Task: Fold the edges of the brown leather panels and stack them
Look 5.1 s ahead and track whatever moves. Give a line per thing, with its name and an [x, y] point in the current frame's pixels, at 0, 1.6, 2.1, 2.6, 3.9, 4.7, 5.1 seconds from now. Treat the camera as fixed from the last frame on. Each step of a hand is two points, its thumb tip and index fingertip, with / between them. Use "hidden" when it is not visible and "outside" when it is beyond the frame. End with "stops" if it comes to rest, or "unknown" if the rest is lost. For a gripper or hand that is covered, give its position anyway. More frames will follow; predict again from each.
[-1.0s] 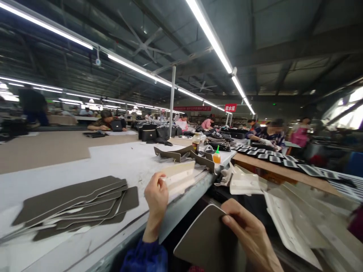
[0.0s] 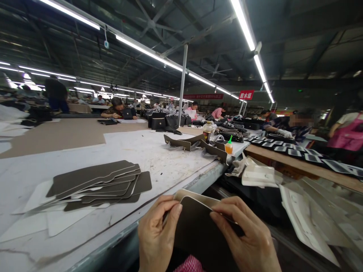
brown leather panel: [200, 230] [191, 236] [189, 237] [187, 234] [187, 239] [183, 250] [185, 243]
cream lining panel: [194, 197] [185, 202] [186, 202] [184, 196] [189, 211] [184, 219] [185, 217]
left hand: [178, 204]/[183, 209] [177, 210]/[177, 229] [173, 209]/[173, 227] [171, 202]/[163, 219] [155, 199]/[157, 207] [146, 214]/[149, 225] [156, 211]/[155, 217]

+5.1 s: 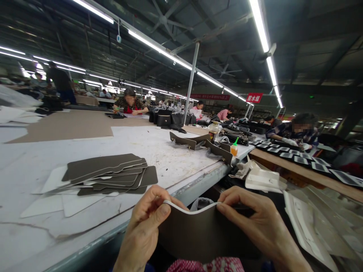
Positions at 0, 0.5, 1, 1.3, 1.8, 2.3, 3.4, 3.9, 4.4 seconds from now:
brown leather panel: [196, 233] [210, 243] [195, 214] [202, 215] [213, 229] [212, 218] [219, 234] [223, 237] [218, 237]
cream lining panel: [194, 211] [204, 216] [201, 185] [211, 183] [220, 191] [215, 194] [220, 203] [218, 208] [217, 217]
left hand: [170, 201]/[169, 206] [196, 221]/[203, 234] [177, 195]/[185, 193] [181, 201]/[187, 197] [188, 225]/[199, 215] [195, 208]/[204, 206] [199, 222]/[218, 208] [199, 234]/[213, 217] [194, 237]/[212, 223]
right hand: [218, 201]/[225, 215] [210, 214]/[214, 218] [224, 211]/[217, 192] [229, 192]/[232, 202] [233, 194]/[239, 207] [230, 196]/[236, 209] [232, 205]/[235, 218] [227, 207]/[235, 222] [220, 214]/[229, 196]

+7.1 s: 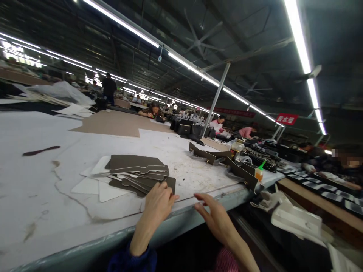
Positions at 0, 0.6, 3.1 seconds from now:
brown leather panel: [153, 185] [151, 186] [187, 199]
left hand: [174, 194]/[170, 199] [165, 186]/[165, 178] [164, 183]/[166, 182]
right hand: [194, 202]/[191, 196] [164, 180]/[166, 180] [199, 187]/[190, 191]

